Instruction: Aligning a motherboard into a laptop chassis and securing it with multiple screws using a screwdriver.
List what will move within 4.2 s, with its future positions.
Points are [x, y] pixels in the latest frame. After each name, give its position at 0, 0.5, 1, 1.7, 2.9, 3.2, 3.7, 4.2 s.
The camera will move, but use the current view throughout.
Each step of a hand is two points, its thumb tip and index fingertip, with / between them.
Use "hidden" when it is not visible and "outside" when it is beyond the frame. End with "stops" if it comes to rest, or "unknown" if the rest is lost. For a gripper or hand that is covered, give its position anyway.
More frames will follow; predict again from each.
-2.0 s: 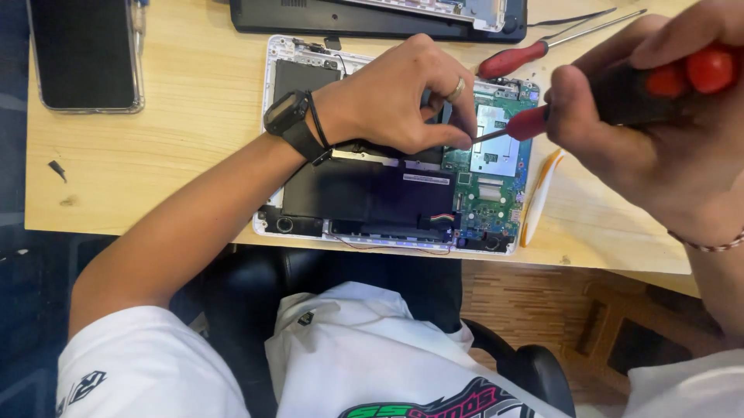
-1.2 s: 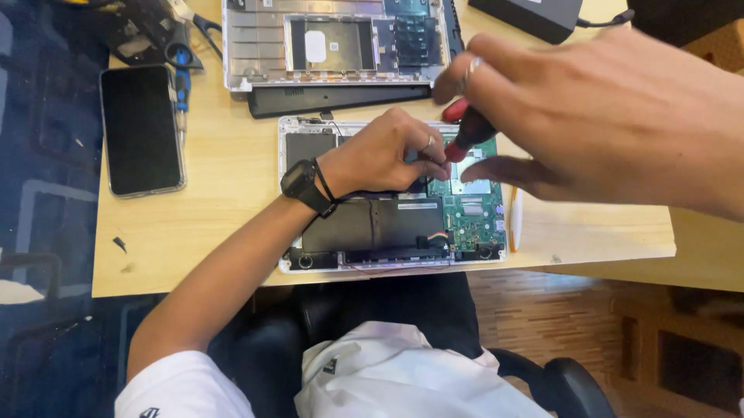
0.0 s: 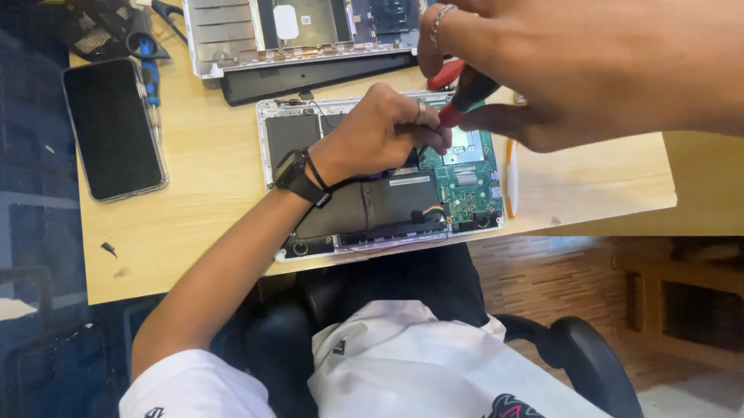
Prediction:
red and black screwdriver: [465, 98] [460, 111] [453, 113] [481, 99] [469, 114] [479, 117] [469, 121] [473, 122]
left hand: [442, 136]/[441, 149] [423, 134]/[441, 149] [452, 150]/[448, 142] [452, 133]/[457, 149] [422, 136]/[462, 143] [444, 145]/[457, 153] [419, 145]/[451, 159] [424, 141]/[459, 151]
right hand: [467, 125]/[446, 69] [524, 111]/[470, 79] [476, 108]/[489, 80] [446, 128]/[499, 83] [490, 131]/[467, 99] [481, 144]/[457, 79] [477, 155]/[454, 102] [480, 154]/[456, 105]

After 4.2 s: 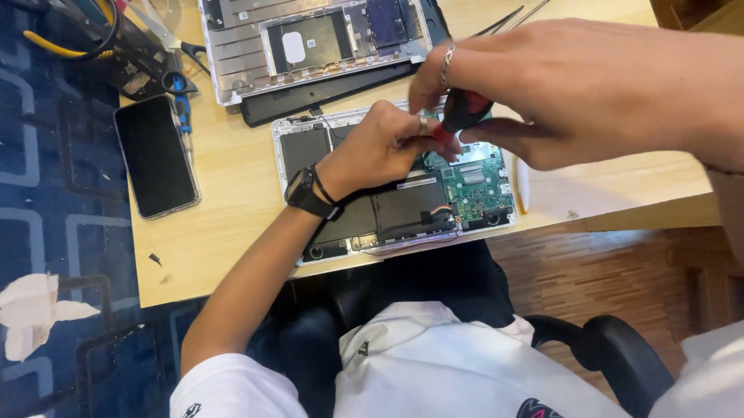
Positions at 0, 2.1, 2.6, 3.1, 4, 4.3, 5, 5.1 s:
red and black screwdriver: [456, 118] hidden [544, 26] [557, 9] [563, 28] [561, 20] [547, 6] [540, 10]
tiny screw: hidden hidden hidden hidden [434, 82] [427, 86] [404, 41] [396, 29]

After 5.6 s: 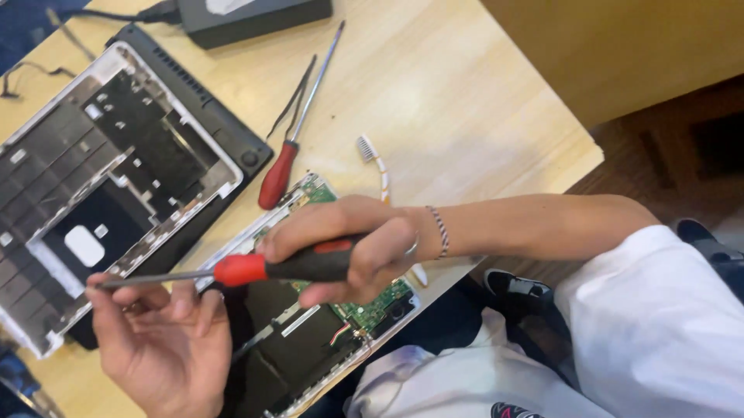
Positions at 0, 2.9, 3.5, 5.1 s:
red and black screwdriver: [250, 269] hidden [400, 213] [389, 226]
tiny screw: [102, 284] hidden [338, 252] hidden
left hand: [94, 294]/[98, 280] [225, 270]/[231, 277] [231, 276]/[238, 274] [368, 270]/[373, 266]

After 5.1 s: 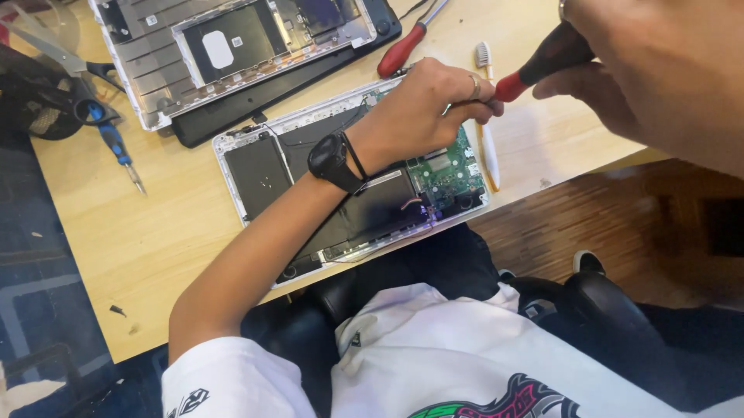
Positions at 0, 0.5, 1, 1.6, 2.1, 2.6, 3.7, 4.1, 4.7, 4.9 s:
red and black screwdriver: [523, 79] [513, 82] [503, 86] [501, 81] [501, 75] [506, 75] outside outside [546, 65] [537, 66]
left hand: [494, 110]/[494, 114] [487, 115]/[504, 108] [453, 107]/[484, 113] [471, 109]/[498, 106] [459, 98]/[496, 107] [474, 98]/[500, 100] unknown

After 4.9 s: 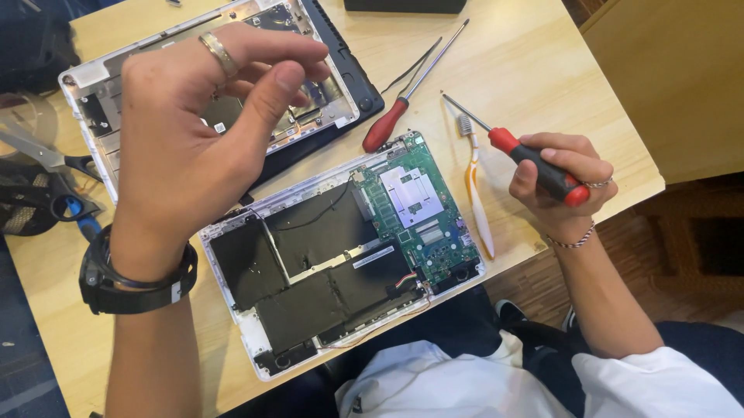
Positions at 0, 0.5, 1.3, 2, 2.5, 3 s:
red and black screwdriver: [514, 147] [513, 145] [666, 222] [679, 232] [683, 235] [642, 235]
tiny screw: [442, 92] [442, 91] [465, 161] hidden hidden hidden
left hand: [296, 61]/[318, 53] [294, 63]/[314, 58] [455, 186]/[458, 173] [455, 186]/[457, 205] [427, 185]/[443, 208] [403, 174]/[419, 183]
right hand: [522, 163]/[559, 152] [523, 160]/[555, 151] outside/[707, 222] unknown

